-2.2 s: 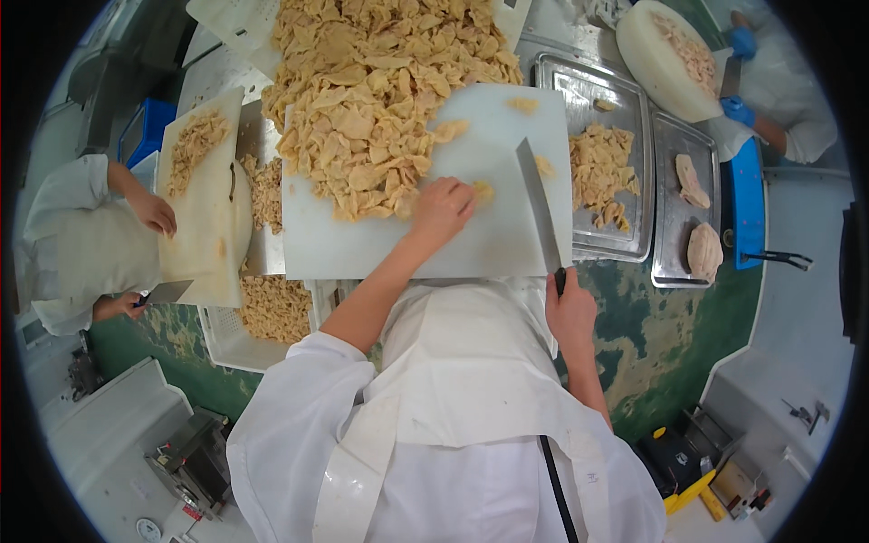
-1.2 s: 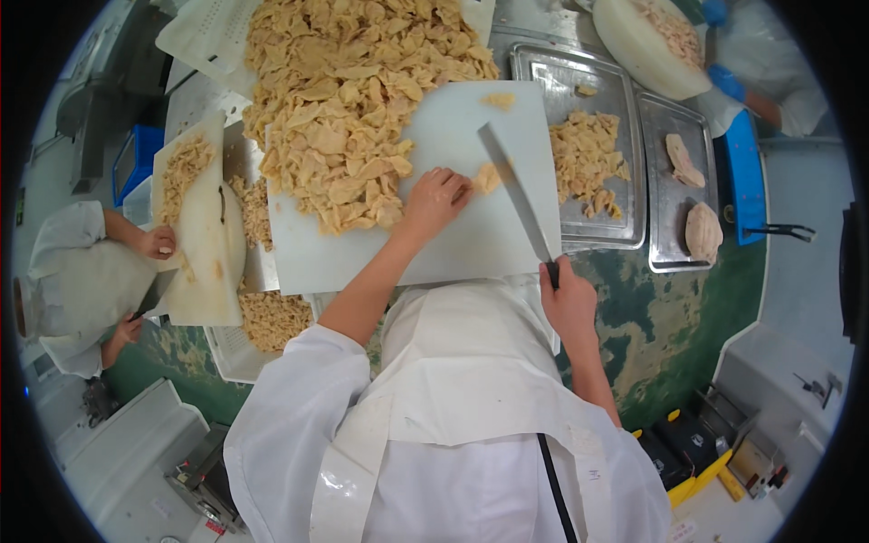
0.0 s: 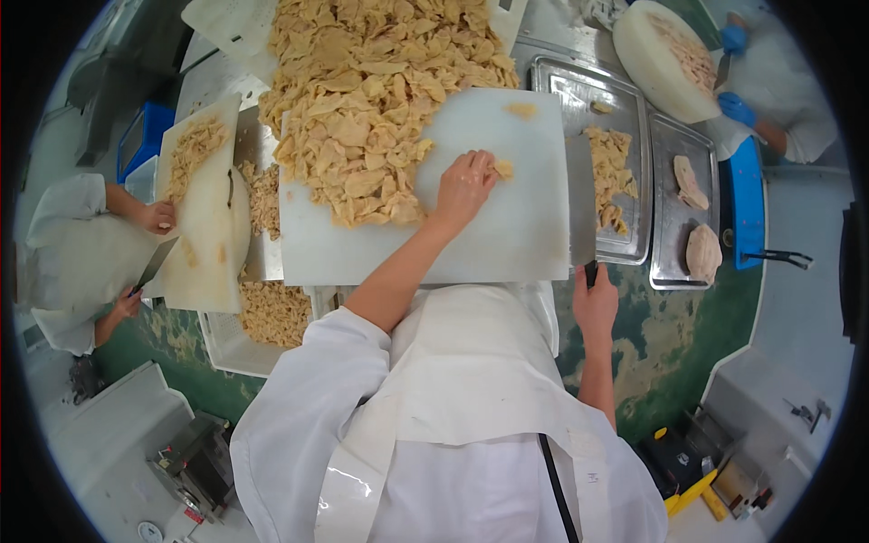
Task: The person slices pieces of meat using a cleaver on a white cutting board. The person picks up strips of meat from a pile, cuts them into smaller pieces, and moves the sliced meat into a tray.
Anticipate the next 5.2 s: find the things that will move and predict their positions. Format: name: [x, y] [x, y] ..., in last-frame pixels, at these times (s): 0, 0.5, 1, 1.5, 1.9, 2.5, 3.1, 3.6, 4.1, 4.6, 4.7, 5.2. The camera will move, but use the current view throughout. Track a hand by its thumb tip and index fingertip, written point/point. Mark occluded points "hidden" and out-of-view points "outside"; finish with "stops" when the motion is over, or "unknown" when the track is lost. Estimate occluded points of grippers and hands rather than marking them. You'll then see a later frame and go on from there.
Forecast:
steel cleaver with black handle: [584, 213] [536, 227] [535, 208] [514, 213] [486, 239] [537, 220] [518, 218] [526, 224] [525, 217] [492, 245] [481, 231] [585, 200]
pale meat strip: [500, 168] [496, 185] [491, 186] [472, 196] [472, 196] hidden hidden hidden hidden hidden hidden hidden
pale meat strip: hidden hidden hidden hidden hidden [479, 179] [470, 176] [476, 184] [465, 213] [458, 218] [460, 219] hidden
left hand: [493, 174]/[490, 166] [475, 198]/[478, 193] [473, 208]/[475, 199] [441, 200]/[442, 193] [423, 205]/[419, 194] [467, 190]/[469, 174] [385, 195]/[386, 170] [460, 199]/[464, 192] [446, 223]/[452, 216] [444, 231]/[450, 222] [446, 237]/[450, 228] [510, 196]/[506, 189]
right hand: [581, 267]/[588, 272] [548, 288]/[559, 294] [552, 281]/[562, 288] [536, 286]/[548, 291] [522, 293]/[534, 295] [549, 281]/[559, 289] [538, 278]/[548, 283] [542, 285]/[553, 291] [544, 291]/[554, 298] [516, 305]/[528, 309] [507, 294]/[521, 298] [586, 258]/[596, 259]

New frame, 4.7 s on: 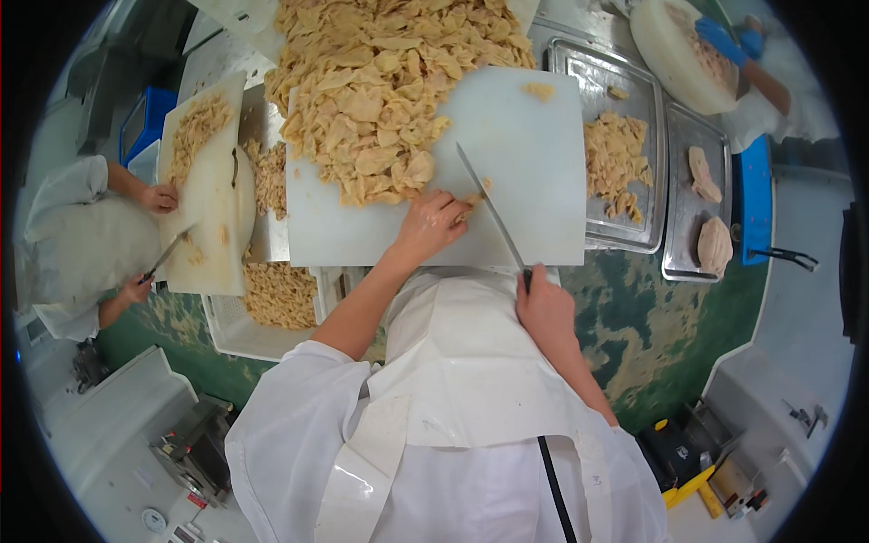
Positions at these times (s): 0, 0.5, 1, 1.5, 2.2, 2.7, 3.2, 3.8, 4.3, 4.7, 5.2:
steel cleaver with black handle: [494, 213] [600, 185] [532, 200] [517, 149] [502, 155] [584, 200] [549, 194] [555, 189] [541, 196] [544, 206] [589, 201]
pale meat strip: hidden [519, 172] [498, 168] [503, 168] [489, 176] hidden hidden hidden hidden hidden hidden
pale meat strip: hidden hidden hidden hidden hidden [496, 131] [506, 159] [506, 171] [494, 179] [493, 185] hidden
left hand: [458, 218]/[463, 209] [525, 178]/[521, 171] [497, 172]/[486, 166] [501, 175]/[502, 169] [485, 183]/[485, 178] [497, 146]/[500, 135] [495, 170]/[493, 156] [490, 192]/[489, 184] [474, 196]/[473, 188] [480, 192]/[480, 185] [465, 148]/[463, 143]
right hand: [519, 278]/[533, 282] [600, 244]/[609, 246] [553, 265]/[563, 271] [543, 213]/[555, 215] [528, 218]/[542, 219] [585, 256]/[593, 258] [565, 263]/[575, 266] [568, 266]/[579, 270] [560, 274]/[570, 278] [558, 276]/[568, 280] [587, 258]/[593, 265]

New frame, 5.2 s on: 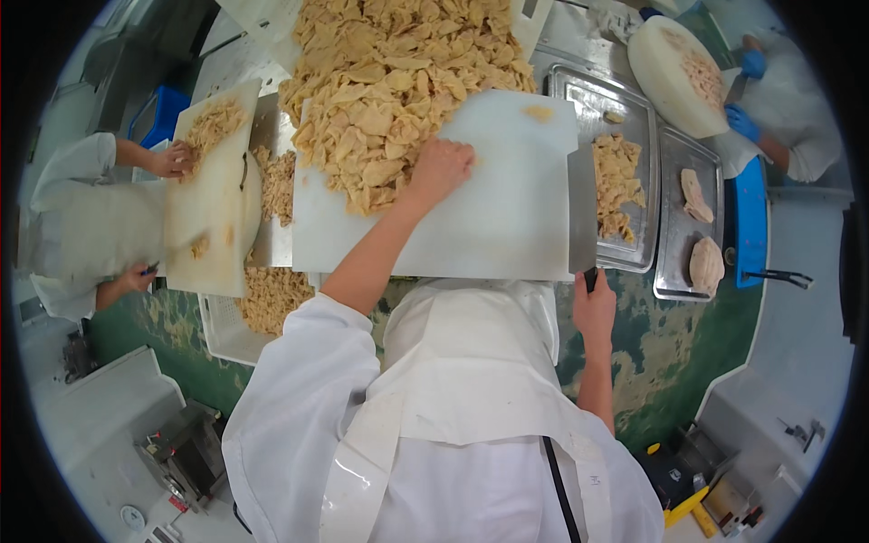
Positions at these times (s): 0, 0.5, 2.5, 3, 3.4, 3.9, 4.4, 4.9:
steel cleaver with black handle: [582, 219] [555, 209] [576, 214] [543, 211] [549, 255] [567, 216] [543, 215] [525, 226]
pale meat strip: [471, 160] [504, 176] hidden hidden hidden hidden hidden hidden
pale meat strip: hidden hidden [483, 186] [511, 191] [516, 191] hidden hidden hidden
pale meat strip: hidden hidden hidden hidden hidden [491, 171] [511, 188] [543, 187]
left hand: [465, 166]/[464, 161] [488, 196]/[484, 177] [475, 191]/[477, 181] [496, 200]/[495, 193] [497, 201]/[496, 195] [481, 186]/[483, 177] [495, 200]/[495, 196] [411, 137]/[408, 127]
right hand: [580, 273]/[586, 280] [562, 280]/[571, 288] [574, 268]/[581, 275] [563, 279]/[573, 286] [569, 311]/[579, 317] [574, 274]/[583, 279] [561, 280]/[570, 289] [547, 285]/[558, 290]

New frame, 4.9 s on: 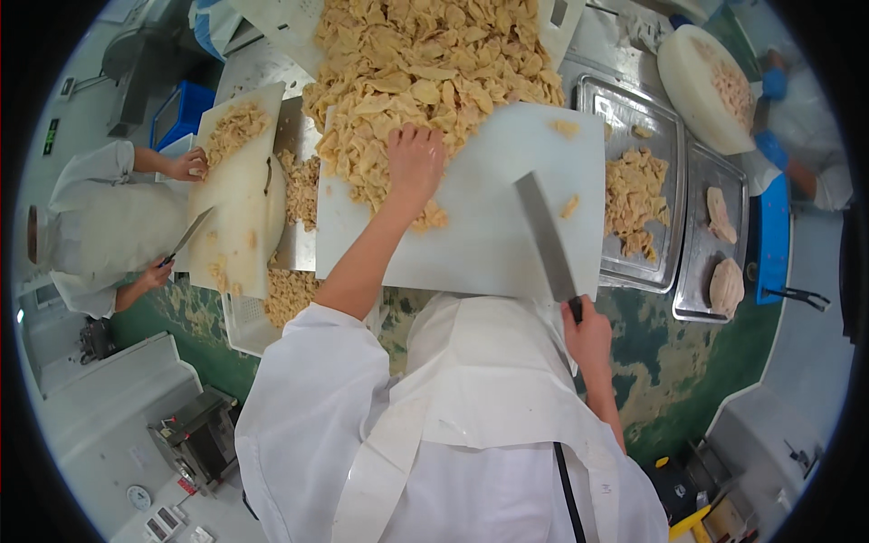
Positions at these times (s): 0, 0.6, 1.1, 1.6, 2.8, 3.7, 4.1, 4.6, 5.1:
steel cleaver with black handle: [549, 244] [598, 240] [573, 240] [581, 241] [550, 242] [566, 244] [599, 247] [563, 249] [565, 244]
pale meat strip: hidden [549, 198] [537, 198] [534, 205] [524, 206] hidden hidden hidden hidden
left hand: [438, 149]/[436, 139] [551, 205]/[549, 191] [530, 201]/[526, 191] [511, 214]/[514, 210] [517, 217]/[515, 212] [523, 219]/[523, 199] [524, 240]/[514, 230] [527, 229]/[524, 221] [526, 206]/[523, 202]
right hand: [566, 305]/[576, 311] [594, 295]/[600, 303] [578, 301]/[587, 310] [584, 302]/[593, 312] [563, 307]/[574, 314] [572, 309]/[582, 315] [591, 306]/[599, 316] [568, 313]/[578, 317] [567, 312]/[576, 318]

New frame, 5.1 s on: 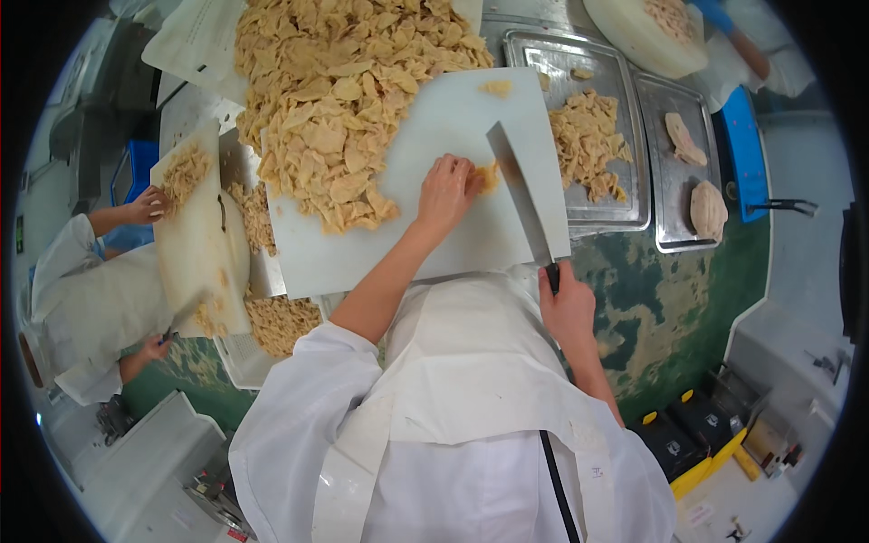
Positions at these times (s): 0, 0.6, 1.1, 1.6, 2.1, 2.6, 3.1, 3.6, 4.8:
steel cleaver with black handle: [523, 204] [517, 224] [505, 213] [466, 156] [481, 211] [555, 193] [549, 190] [550, 189] [514, 193]
pale meat slice: [485, 178] [486, 178] [485, 181] [483, 168] [513, 152] hidden hidden hidden hidden
pale meat slice: hidden hidden hidden hidden hidden [317, 133] [478, 155] [483, 161] [513, 151]
left hand: [474, 176]/[470, 173] [471, 180]/[471, 176] [468, 181]/[468, 177] [469, 186]/[471, 183] [373, 137]/[364, 120] [325, 126]/[318, 121] [479, 148]/[476, 151] [478, 174]/[467, 153] [388, 120]/[374, 104]
right hand: [543, 273]/[554, 276] [545, 288]/[558, 292] [536, 279]/[550, 280] [497, 221]/[511, 221] [518, 269]/[530, 266] [568, 253]/[578, 248] [564, 251]/[572, 250] [565, 249]/[575, 253] [539, 251]/[550, 252]

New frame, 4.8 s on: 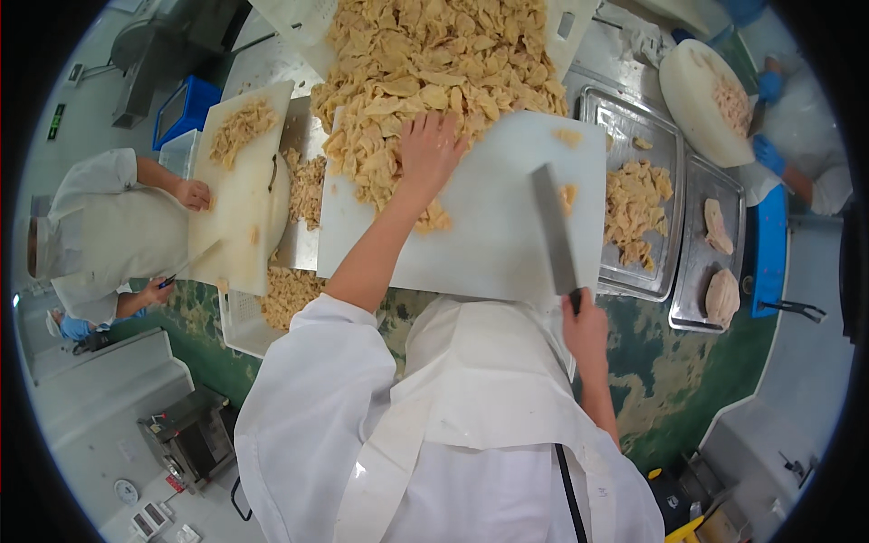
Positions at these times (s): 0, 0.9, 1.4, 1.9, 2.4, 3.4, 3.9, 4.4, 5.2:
steel cleaver with black handle: [557, 238] [578, 232] [538, 247] [562, 237] [588, 244] [526, 201] [583, 230] [612, 231] [589, 233]
pale meat strip: hidden [533, 202] [520, 212] [577, 195] hidden hidden hidden hidden hidden
pale meat strip: hidden hidden hidden hidden [533, 174] [537, 209] [547, 205] hidden hidden
left hand: [463, 137]/[454, 118] [521, 215]/[517, 206] [504, 222]/[504, 218] [436, 172]/[430, 152] [534, 183]/[526, 175] [524, 222]/[524, 217] [528, 211]/[527, 190] [417, 129]/[415, 120] [535, 196]/[525, 188]
right hand: [566, 296]/[575, 299] [583, 299]/[591, 306] [562, 306]/[572, 308] [568, 299]/[577, 298] [588, 300]/[595, 309] [554, 261]/[565, 262] [581, 295]/[589, 301] [607, 288]/[616, 289] [591, 291]/[597, 296]

